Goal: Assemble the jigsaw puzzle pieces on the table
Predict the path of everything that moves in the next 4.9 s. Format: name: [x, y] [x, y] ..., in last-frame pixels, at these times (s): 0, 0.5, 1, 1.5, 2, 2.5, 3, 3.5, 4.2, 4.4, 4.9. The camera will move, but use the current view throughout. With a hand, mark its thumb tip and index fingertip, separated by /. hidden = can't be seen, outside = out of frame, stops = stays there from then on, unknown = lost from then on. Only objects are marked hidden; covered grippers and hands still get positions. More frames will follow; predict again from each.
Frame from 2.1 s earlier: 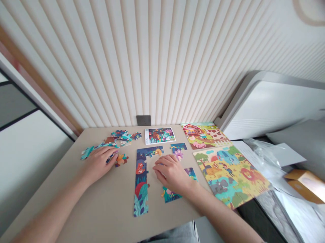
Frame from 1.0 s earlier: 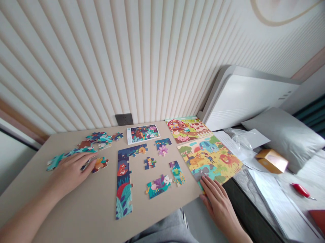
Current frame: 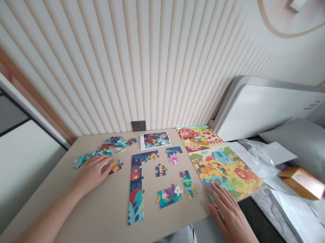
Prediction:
navy leaf-patterned puzzle piece with brown corner: [132, 142] [132, 142] [132, 142] [132, 142] [132, 142] [132, 142] [134, 138] [133, 141] [151, 152] [150, 157] [145, 163]
left hand: [113, 164]/[116, 159] [110, 159]/[114, 156] [111, 149]/[107, 146] [117, 143]/[117, 136] [133, 145]/[137, 140] [136, 143]/[135, 139] [138, 139]/[136, 136] [137, 139]/[136, 141] [137, 161]/[141, 160] [134, 166]/[138, 164] [135, 170]/[139, 167]
right hand: [211, 207]/[207, 189] [170, 155]/[166, 156] [171, 154]/[168, 155] [168, 156]/[165, 157] [169, 156]/[166, 156] [169, 156]/[167, 157] [169, 156]/[168, 158] [169, 154]/[165, 152] [158, 152]/[156, 152] [157, 157]/[153, 152] [154, 162]/[147, 160]

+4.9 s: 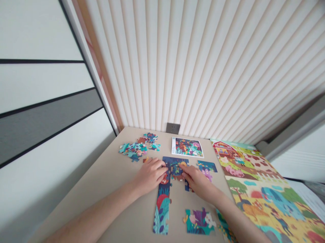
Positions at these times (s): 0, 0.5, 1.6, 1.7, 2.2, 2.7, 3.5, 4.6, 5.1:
orange and teal puzzle piece: [146, 160] [146, 160] [146, 160] [146, 160] [146, 160] [146, 160] [148, 163] [178, 187] [176, 183]
left hand: [165, 173]/[168, 172] [166, 177]/[170, 175] [165, 177]/[171, 174] [165, 177]/[172, 173] [164, 177]/[172, 173] [165, 177]/[174, 172] [146, 166]/[149, 158] [174, 196]/[178, 176] [165, 178]/[169, 172]
right hand: [184, 173]/[177, 167] [182, 172]/[177, 165] [180, 177]/[176, 174] [180, 178]/[176, 174] [180, 178]/[175, 175] [186, 175]/[179, 171] [195, 170]/[191, 171] [187, 182]/[182, 181] [181, 193]/[177, 190]

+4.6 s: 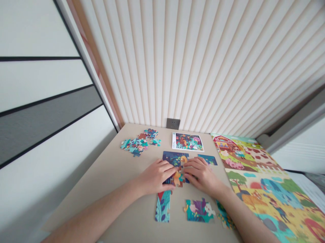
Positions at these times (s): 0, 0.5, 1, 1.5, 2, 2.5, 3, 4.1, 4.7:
orange and teal puzzle piece: [178, 179] [177, 176] [176, 176] [180, 173] [186, 169] [176, 178] [149, 159] stops
left hand: [175, 188]/[178, 170] [166, 171]/[169, 166] [168, 181]/[172, 180] [166, 173]/[169, 172] [167, 172]/[171, 170] [172, 189]/[178, 170] [145, 165]/[153, 149] [150, 143]/[150, 138] [142, 146]/[142, 144]
right hand: [187, 175]/[182, 173] [182, 185]/[178, 182] [181, 184]/[177, 181] [187, 180]/[181, 175] [193, 176]/[186, 167] [182, 185]/[176, 175] [187, 175]/[180, 170] [189, 176]/[182, 174] [188, 176]/[182, 174]

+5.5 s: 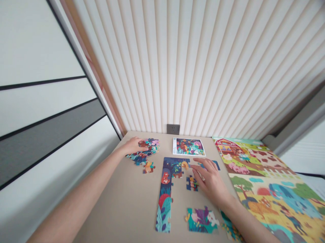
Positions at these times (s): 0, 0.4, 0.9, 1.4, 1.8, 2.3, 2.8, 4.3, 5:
brown puzzle piece: [143, 144] [144, 144] [140, 141] [143, 144] [141, 143] [142, 141] [146, 151] [145, 160] [145, 160]
blue puzzle piece with orange figure: hidden hidden hidden hidden hidden hidden [145, 166] [139, 168] [135, 178]
left hand: [147, 149]/[145, 144] [148, 149]/[145, 147] [145, 147]/[142, 140] [147, 151]/[144, 140] [147, 149]/[146, 144] [144, 146]/[145, 139] [145, 162]/[146, 149] [138, 164]/[143, 159] [139, 165]/[143, 162]

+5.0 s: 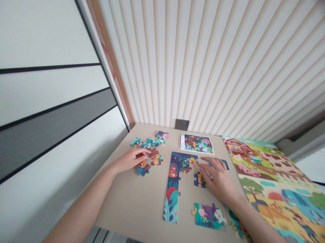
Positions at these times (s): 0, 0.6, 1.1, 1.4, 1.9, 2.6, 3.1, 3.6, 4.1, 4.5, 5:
brown bear puzzle piece: hidden hidden hidden hidden hidden hidden [158, 133] [173, 179] [182, 181] [185, 179] [185, 177]
pink and navy puzzle piece: [164, 136] [164, 136] [164, 136] [164, 136] [162, 135] [164, 134] [168, 134] [172, 134] stops
left hand: [148, 157]/[152, 155] [141, 145]/[138, 151] [145, 152]/[149, 147] [142, 149]/[144, 145] [142, 149]/[144, 145] [140, 148]/[144, 144] [141, 148]/[144, 144] [142, 149]/[146, 144] [164, 166]/[170, 164] [170, 180]/[178, 176] [174, 186]/[183, 181]
right hand: [204, 169]/[199, 167] [208, 166]/[203, 163] [203, 166]/[198, 165] [187, 157]/[184, 158] [161, 139]/[161, 133] [162, 136]/[164, 134] [155, 135]/[155, 129] [181, 183]/[162, 171] [185, 191]/[182, 177] [189, 188]/[183, 179] [191, 185]/[185, 182]

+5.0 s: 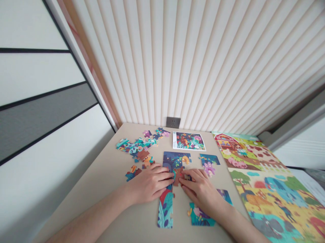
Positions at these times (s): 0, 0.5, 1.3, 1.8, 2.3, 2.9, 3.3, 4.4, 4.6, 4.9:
brown puzzle piece: [143, 155] [143, 155] [143, 155] [143, 155] [143, 155] [143, 155] [143, 155] [143, 155] [143, 154] [140, 148]
left hand: [168, 189]/[177, 182] [167, 189]/[177, 183] [168, 189]/[177, 184] [167, 189]/[177, 184] [167, 189]/[176, 185] [117, 146]/[122, 142] [122, 148]/[128, 144] [144, 161]/[143, 151] [144, 160]/[143, 151] [140, 153]/[141, 143]
right hand: [185, 185]/[178, 183] [186, 184]/[180, 181] [186, 186]/[181, 183] [185, 186]/[180, 182] [195, 183]/[190, 174] [196, 186]/[190, 172] [199, 182]/[193, 173] [201, 178]/[195, 173] stops

